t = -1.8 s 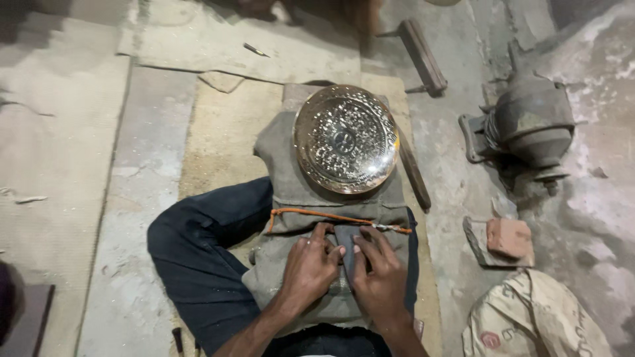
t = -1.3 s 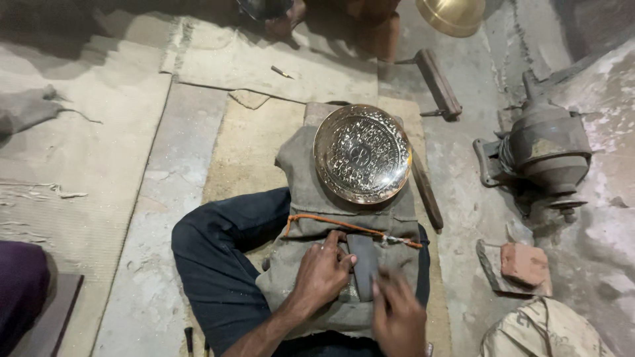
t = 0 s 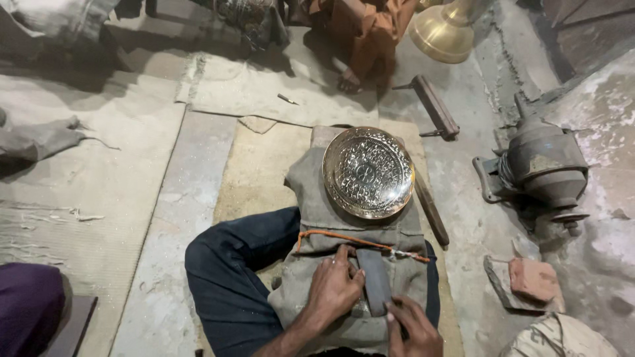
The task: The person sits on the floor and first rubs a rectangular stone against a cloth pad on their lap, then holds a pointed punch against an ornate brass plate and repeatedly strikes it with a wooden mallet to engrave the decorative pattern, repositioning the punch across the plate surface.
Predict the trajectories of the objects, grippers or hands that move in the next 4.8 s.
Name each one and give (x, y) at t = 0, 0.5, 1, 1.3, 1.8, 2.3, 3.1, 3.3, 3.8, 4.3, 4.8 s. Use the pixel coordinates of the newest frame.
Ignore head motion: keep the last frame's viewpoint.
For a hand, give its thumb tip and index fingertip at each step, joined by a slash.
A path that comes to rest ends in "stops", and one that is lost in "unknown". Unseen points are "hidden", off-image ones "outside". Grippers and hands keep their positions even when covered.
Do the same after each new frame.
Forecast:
right hand: (389, 302)/(387, 293) (391, 300)/(389, 289) (390, 294)/(388, 283) (387, 288)/(386, 279) (385, 301)/(383, 291) (389, 304)/(387, 294) (392, 308)/(388, 297) (387, 292)/(384, 282) (389, 298)/(387, 286) (394, 304)/(390, 290) (389, 295)/(387, 284)

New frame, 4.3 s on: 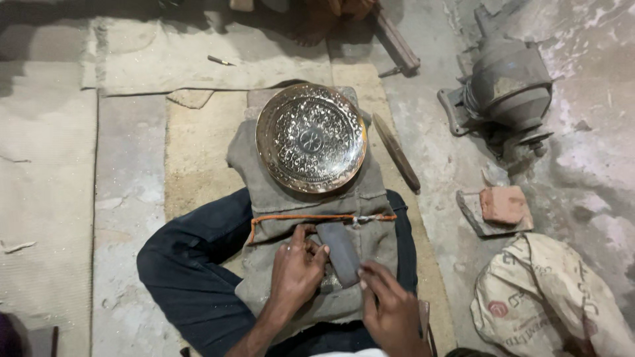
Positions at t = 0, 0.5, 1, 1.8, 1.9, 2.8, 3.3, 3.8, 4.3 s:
right hand: (359, 270)/(354, 256) (354, 262)/(350, 251) (354, 260)/(351, 249) (354, 259)/(350, 247) (358, 269)/(354, 255) (350, 260)/(347, 248) (351, 263)/(347, 249) (358, 270)/(356, 258) (357, 259)/(355, 246)

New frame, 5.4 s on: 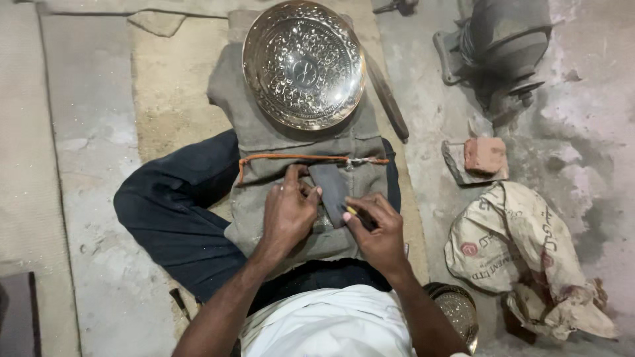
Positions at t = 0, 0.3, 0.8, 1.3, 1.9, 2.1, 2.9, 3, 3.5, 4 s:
grey rectangular sharpening stone: (330, 194) (329, 196) (331, 198) (328, 194) (329, 195) (323, 191) (317, 188) (327, 196) (328, 197) (318, 185)
small pointed engraving punch: (357, 214) (340, 191) (346, 212) (337, 200) (339, 202) hidden hidden hidden hidden hidden
right hand: (351, 218)/(353, 204) (345, 204)/(343, 191) (346, 222)/(343, 207) (339, 214)/(337, 201) (339, 209)/(337, 199) (340, 205)/(339, 197) (338, 199)/(336, 188) (342, 208)/(340, 198) (344, 212)/(342, 198) (339, 206)/(337, 193)

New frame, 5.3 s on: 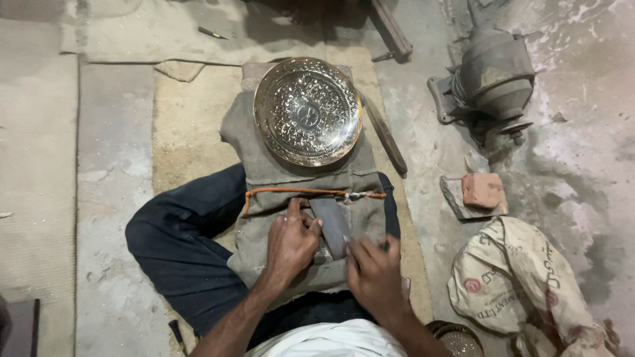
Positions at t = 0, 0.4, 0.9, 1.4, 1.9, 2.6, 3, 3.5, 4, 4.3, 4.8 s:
grey rectangular sharpening stone: (331, 227) (332, 228) (326, 220) (331, 223) (333, 226) (333, 227) (331, 226) (321, 216) (326, 225) (327, 222) (314, 216)
small pointed engraving punch: (349, 242) (352, 246) (351, 246) (351, 246) (350, 246) (349, 244) (350, 245) hidden hidden hidden (387, 230)
left hand: (318, 222)/(308, 203) (318, 223)/(307, 203) (319, 223)/(308, 204) (320, 222)/(309, 204) (319, 221)/(308, 203) (318, 222)/(308, 203) (318, 222)/(308, 203) (317, 222)/(307, 203) (316, 224)/(305, 204) (316, 224)/(306, 206) (291, 229)/(275, 205)
right hand: (342, 240)/(341, 226) (345, 246)/(342, 232) (342, 234)/(339, 222) (345, 236)/(342, 226) (347, 243)/(344, 231) (345, 241)/(343, 229) (344, 237)/(343, 227) (339, 232)/(337, 220) (339, 242)/(338, 227) (341, 245)/(340, 233) (374, 231)/(374, 223)

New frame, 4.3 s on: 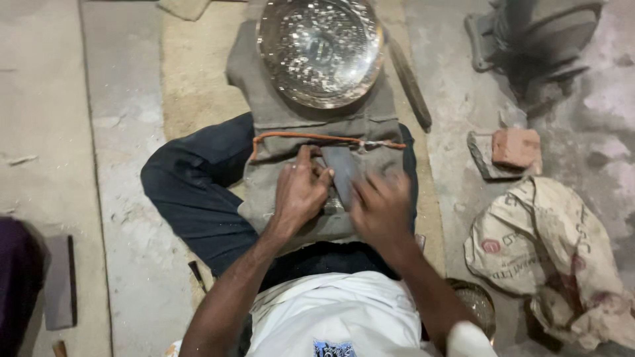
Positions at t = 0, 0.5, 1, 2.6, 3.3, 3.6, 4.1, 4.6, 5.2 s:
grey rectangular sharpening stone: (342, 174) (325, 167) (159, 253) (168, 244) stops
small pointed engraving punch: hidden (405, 178) (423, 184) (427, 81) (453, 133) (461, 148) (470, 167) (393, 172) (286, 179)
ornate engraved brass plate: (320, 48) (320, 48) (320, 48) (332, 154) stops
knotted orange cord: (327, 138) (327, 138) (327, 138) (340, 114) (382, 118) (369, 117) (365, 119) (345, 119) (345, 119)
left hand: (329, 172)/(318, 154) (301, 174)/(284, 149) (152, 239)/(139, 218) (299, 159)/(287, 149) (311, 116)/(304, 104) (335, 107)/(321, 96) (313, 114)/(300, 93) (339, 232)/(353, 210) (304, 198)/(295, 171)
right hand: (355, 194)/(354, 182) (391, 180)/(391, 171) (404, 167)/(410, 149) (384, 90)/(392, 99) (467, 88)/(462, 87) (403, 139)/(409, 145) (448, 157)/(455, 136) (393, 211)/(406, 173) (388, 208)/(393, 200)

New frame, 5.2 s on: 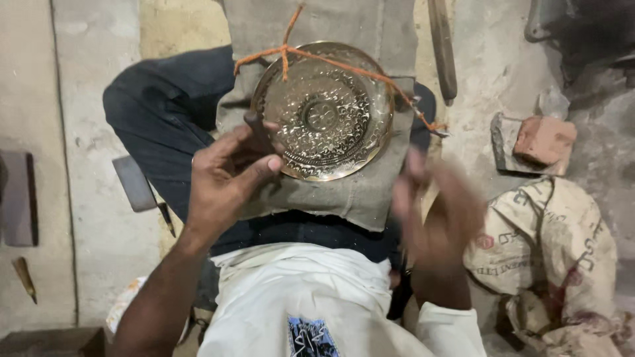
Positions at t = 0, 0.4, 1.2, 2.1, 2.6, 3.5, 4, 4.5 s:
small pointed engraving punch: (260, 134) (276, 124) (333, 129) (332, 135) (328, 135) (317, 140) (328, 135) (330, 134)
wooden stick mallet: (408, 235) (408, 235) (410, 230) (415, 115) (363, 102) (356, 113) (372, 97) (424, 97)
left hand: (279, 161)/(274, 126) (293, 152)/(288, 120) (329, 145)/(340, 115) (326, 151)/(336, 117) (316, 151)/(330, 119) (315, 152)/(326, 130) (311, 154)/(326, 129) (319, 152)/(327, 127)
right hand: (377, 192)/(386, 183) (395, 350)/(372, 329) (400, 220)/(409, 225) (415, 175)/(438, 153) (417, 149)/(418, 112) (412, 141)/(404, 104) (427, 148)/(421, 104) (423, 150)/(416, 119)

